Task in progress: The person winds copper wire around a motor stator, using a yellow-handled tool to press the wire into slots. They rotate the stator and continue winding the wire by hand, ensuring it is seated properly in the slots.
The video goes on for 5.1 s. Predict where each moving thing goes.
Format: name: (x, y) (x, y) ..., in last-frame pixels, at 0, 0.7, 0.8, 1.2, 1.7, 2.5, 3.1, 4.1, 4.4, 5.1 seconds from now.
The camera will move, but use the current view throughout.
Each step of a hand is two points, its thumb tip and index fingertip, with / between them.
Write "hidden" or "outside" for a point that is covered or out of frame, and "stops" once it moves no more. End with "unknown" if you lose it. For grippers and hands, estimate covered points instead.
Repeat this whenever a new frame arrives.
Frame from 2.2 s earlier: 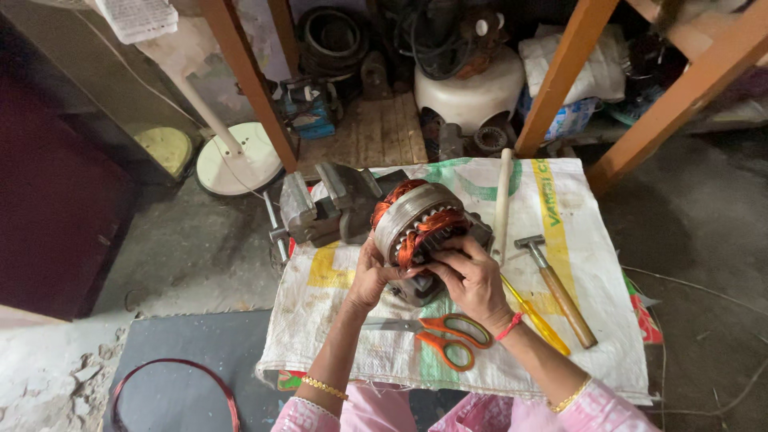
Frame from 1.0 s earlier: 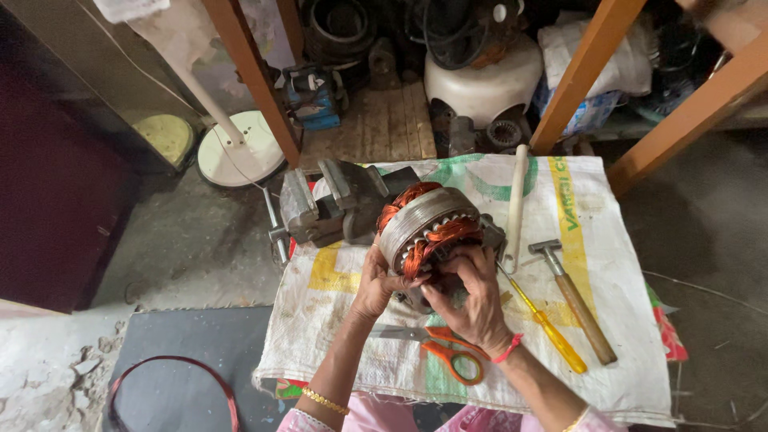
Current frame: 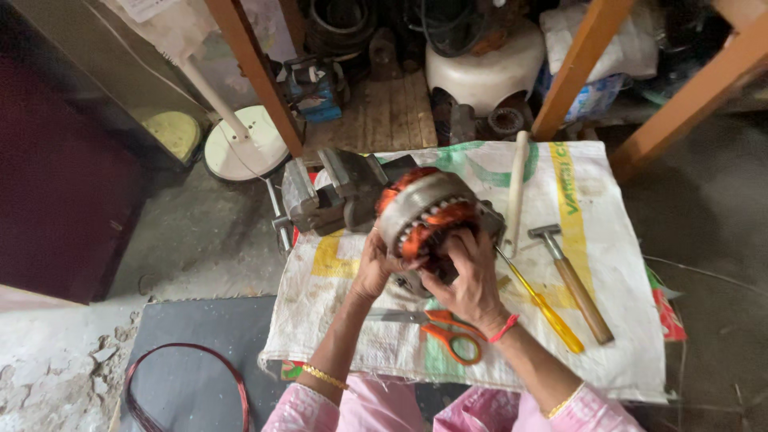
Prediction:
small flat yellowish stick tool: (504, 284) (497, 298) (498, 297) hidden hidden hidden (469, 243) hidden hidden (501, 295)
right hand: (420, 270)/(436, 239) (509, 304)/(505, 295) (516, 300)/(504, 289) (440, 243)/(437, 238) (440, 246)/(439, 244) (441, 245)/(438, 243) (473, 247)/(470, 242) (444, 278)/(436, 257) (443, 279)/(433, 256) (436, 265)/(449, 228)

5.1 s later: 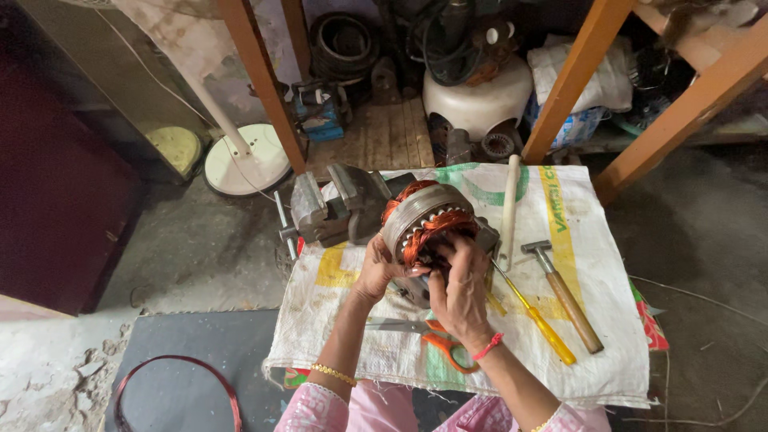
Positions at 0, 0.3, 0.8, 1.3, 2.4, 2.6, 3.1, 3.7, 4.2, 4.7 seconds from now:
left hand: (420, 275)/(415, 229) (417, 272)/(413, 229) (419, 273)/(412, 226) (421, 276)/(414, 228) (423, 275)/(412, 225) (423, 274)/(410, 210) (405, 268)/(407, 228) (412, 204)/(415, 207) (421, 216)/(426, 199) (416, 224)/(411, 199)
right hand: (438, 271)/(451, 237) (439, 272)/(458, 246) (438, 268)/(450, 254) (437, 267)/(448, 262) (426, 270)/(430, 249) (427, 271)/(430, 255) (429, 270)/(428, 252) (432, 274)/(432, 256) (434, 272)/(431, 252) (474, 243)/(475, 212)

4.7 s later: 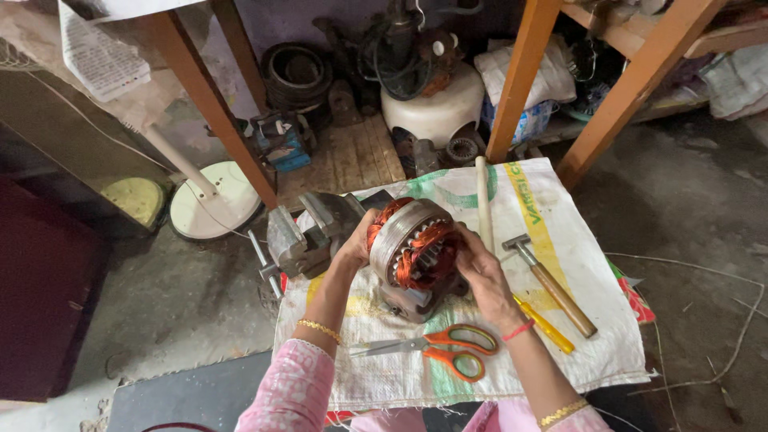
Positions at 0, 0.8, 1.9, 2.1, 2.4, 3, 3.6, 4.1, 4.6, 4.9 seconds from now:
left hand: (399, 244)/(390, 220) (402, 231)/(401, 223) (403, 228)/(402, 230) (389, 227)/(386, 218) (392, 225)/(390, 218) (389, 228)/(387, 217) (424, 301)/(380, 236) (424, 298)/(396, 244) (411, 290)/(391, 240) (414, 294)/(391, 240)
right hand: (458, 256)/(454, 225) (452, 248)/(443, 220) (449, 259)/(437, 227) (445, 250)/(434, 230) (444, 256)/(437, 231) (449, 260)/(437, 229) (446, 292)/(436, 272) (440, 287)/(435, 277) (420, 291)/(422, 266) (421, 280)/(424, 275)

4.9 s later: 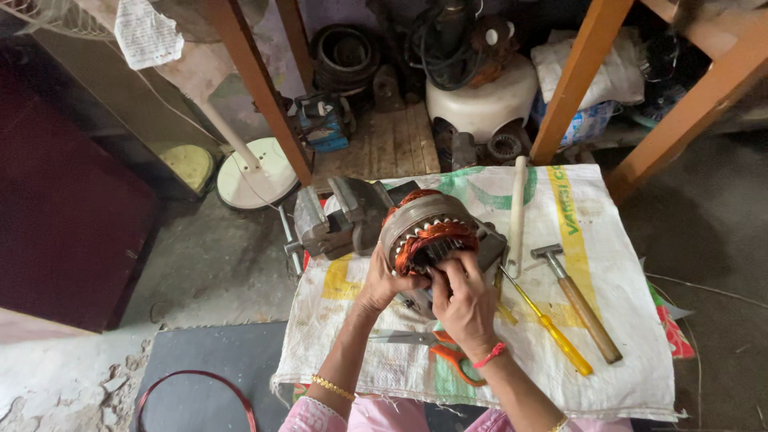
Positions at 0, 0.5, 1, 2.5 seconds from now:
left hand: (427, 284)/(411, 227) (442, 290)/(411, 232) (435, 285)/(413, 238) (435, 282)/(420, 243)
right hand: (435, 271)/(438, 267) (456, 276)/(455, 260) (427, 297)/(437, 277) (437, 314)/(446, 267)

